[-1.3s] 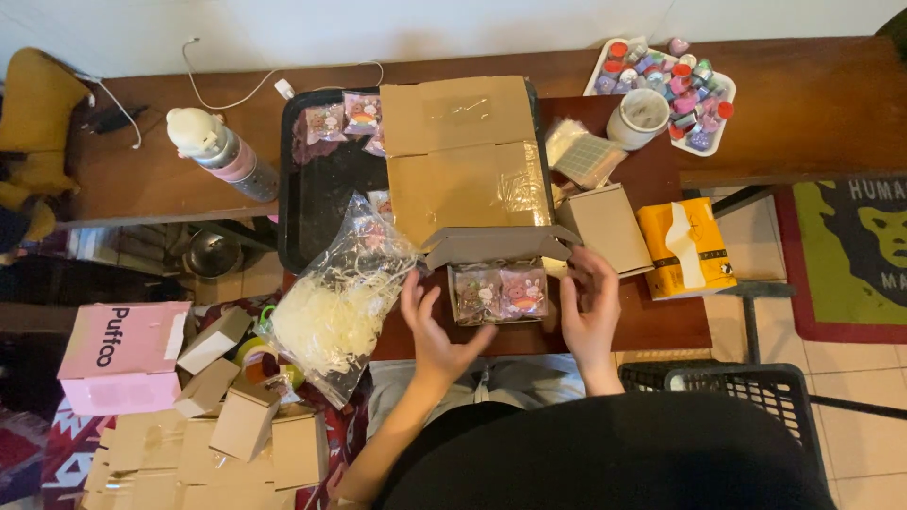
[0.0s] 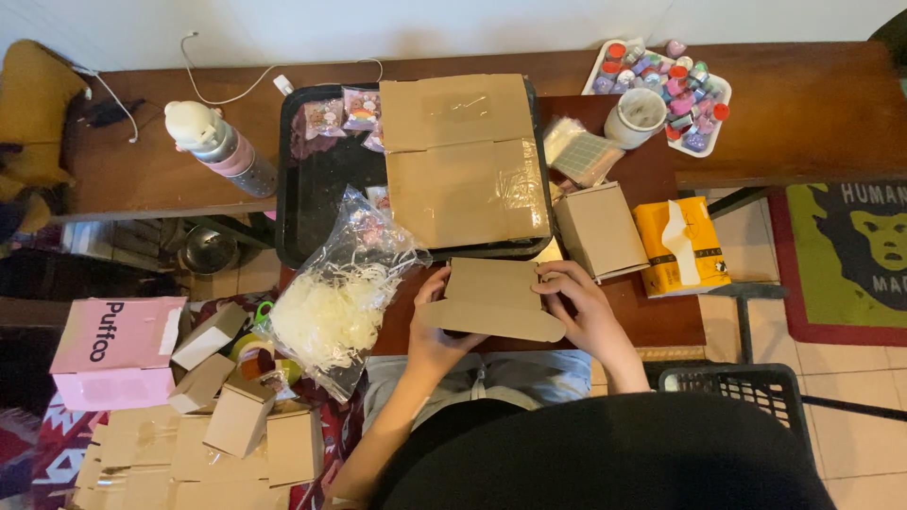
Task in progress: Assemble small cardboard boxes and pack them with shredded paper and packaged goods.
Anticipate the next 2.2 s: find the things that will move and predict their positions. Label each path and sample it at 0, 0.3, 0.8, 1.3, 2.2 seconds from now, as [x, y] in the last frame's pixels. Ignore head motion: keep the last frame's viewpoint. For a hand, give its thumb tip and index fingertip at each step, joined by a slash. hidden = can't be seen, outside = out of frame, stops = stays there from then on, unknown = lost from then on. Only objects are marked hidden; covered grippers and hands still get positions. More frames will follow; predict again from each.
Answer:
left hand: [490, 326]/[445, 280] [459, 319]/[462, 282] [492, 304]/[448, 263] [490, 307]/[448, 266] [490, 311]/[447, 266]
right hand: [545, 299]/[535, 286] [544, 340]/[533, 295] [549, 268]/[534, 257] [518, 312]/[553, 252] [523, 307]/[547, 261]

